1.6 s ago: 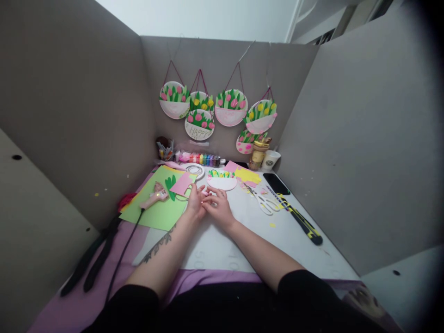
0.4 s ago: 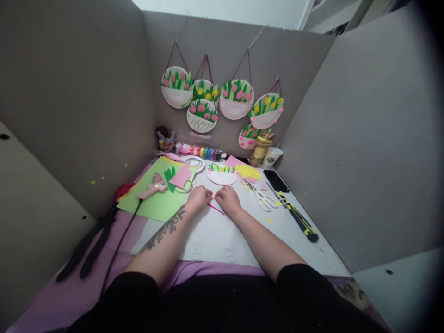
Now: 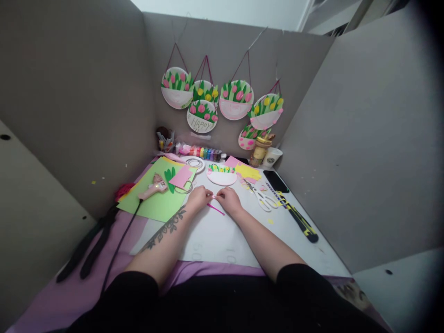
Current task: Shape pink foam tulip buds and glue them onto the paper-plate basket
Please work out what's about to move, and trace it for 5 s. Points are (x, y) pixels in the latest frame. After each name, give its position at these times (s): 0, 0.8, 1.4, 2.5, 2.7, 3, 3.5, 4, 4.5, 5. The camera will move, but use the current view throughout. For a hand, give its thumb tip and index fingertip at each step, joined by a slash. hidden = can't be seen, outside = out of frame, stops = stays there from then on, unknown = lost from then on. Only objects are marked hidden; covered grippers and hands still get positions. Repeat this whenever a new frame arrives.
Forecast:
left hand: (213, 196)/(213, 195) (210, 195)/(213, 195) (212, 195)/(211, 193) (198, 184)/(205, 181) (200, 184)/(206, 182) (201, 182)/(206, 179) (204, 184)/(208, 182) (207, 187)/(210, 184) (216, 190)/(213, 187) (216, 189)/(212, 185)
right hand: (216, 196)/(217, 197) (218, 196)/(216, 196) (217, 195)/(215, 196) (213, 197)/(208, 197) (212, 198)/(208, 200) (215, 195)/(210, 192) (213, 198)/(212, 197) (213, 200)/(214, 199) (215, 191)/(217, 189) (215, 193)/(215, 188)

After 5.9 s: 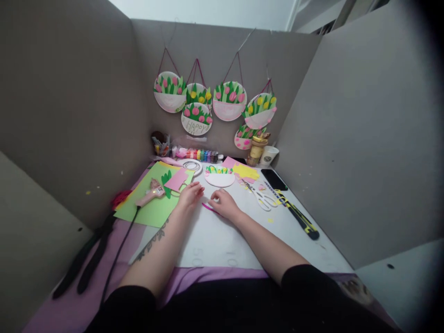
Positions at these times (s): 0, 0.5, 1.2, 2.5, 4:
small pink clay flower: (202, 190) (206, 181) (211, 170) stops
magenta plastic sculpting tool: (209, 207) (205, 204) (226, 143) (222, 151) (224, 148)
right hand: (209, 201)/(211, 199) (209, 209)/(212, 210) (229, 154)/(229, 156) (222, 165)/(222, 167) (224, 161)/(223, 165)

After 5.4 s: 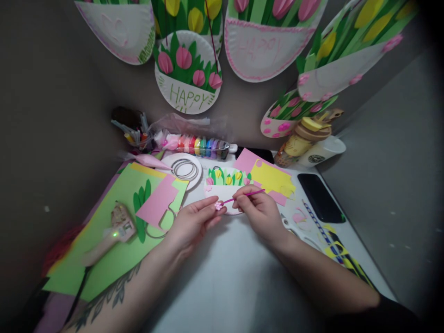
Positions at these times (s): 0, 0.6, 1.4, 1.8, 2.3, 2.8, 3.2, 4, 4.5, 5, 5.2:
magenta plastic sculpting tool: (243, 196) (243, 196) (243, 196) (246, 201) (236, 206) (228, 206) (230, 202) (245, 201) stops
right hand: (237, 194)/(235, 202) (236, 194)/(234, 201) (237, 195)/(235, 203) (241, 198)/(237, 203) (232, 208)/(223, 201) (225, 210)/(215, 200) (228, 207)/(220, 197) (238, 200)/(235, 206) (237, 199)/(233, 206) (238, 197)/(236, 210) (241, 194)/(237, 205)

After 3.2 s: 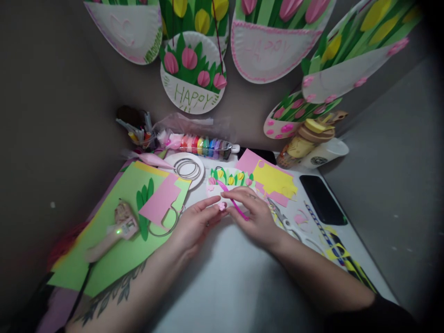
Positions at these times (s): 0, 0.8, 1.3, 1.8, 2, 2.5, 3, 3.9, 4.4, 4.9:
magenta plastic sculpting tool: (233, 202) (248, 200) (248, 199) (248, 198) (248, 197) (251, 207) (232, 204) (256, 200) (251, 203) (249, 203)
right hand: (231, 206)/(223, 197) (241, 200)/(238, 206) (241, 199)/(236, 206) (241, 196)/(238, 210) (244, 194)/(239, 205) (244, 205)/(235, 208) (226, 212)/(219, 199) (247, 202)/(240, 201) (244, 204)/(237, 211) (242, 202)/(236, 210)

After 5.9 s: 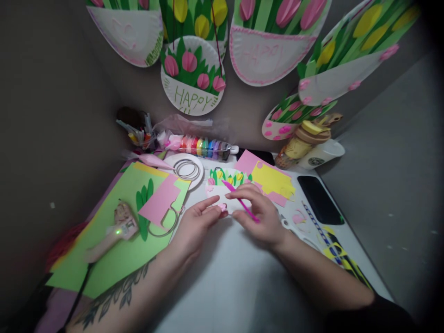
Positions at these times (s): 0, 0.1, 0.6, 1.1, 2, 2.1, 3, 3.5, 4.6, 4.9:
magenta plastic sculpting tool: (241, 202) (232, 203) (232, 205) (247, 201) (246, 202) (246, 202) (240, 204) (232, 205) (251, 204) (250, 204)
right hand: (234, 209)/(229, 198) (226, 213)/(222, 197) (228, 209)/(221, 201) (241, 203)/(233, 201) (243, 203)/(235, 209) (243, 203)/(235, 209) (235, 212)/(230, 202) (228, 210)/(223, 204) (246, 203)/(240, 208) (245, 203)/(239, 208)

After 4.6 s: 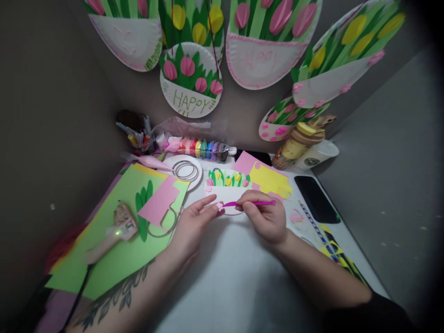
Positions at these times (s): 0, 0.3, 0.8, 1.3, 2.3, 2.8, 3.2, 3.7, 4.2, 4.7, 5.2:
magenta plastic sculpting tool: (248, 203) (247, 203) (247, 202) (247, 202) (228, 204) (249, 205) (247, 203) (247, 203) (246, 203) (246, 202) (255, 197)
right hand: (244, 202)/(238, 207) (243, 202)/(237, 207) (242, 200)/(236, 205) (244, 200)/(237, 204) (227, 210)/(219, 201) (244, 205)/(236, 208) (243, 205)/(235, 208) (242, 204)/(235, 207) (242, 203)/(235, 206) (243, 201)/(236, 205) (253, 195)/(245, 197)

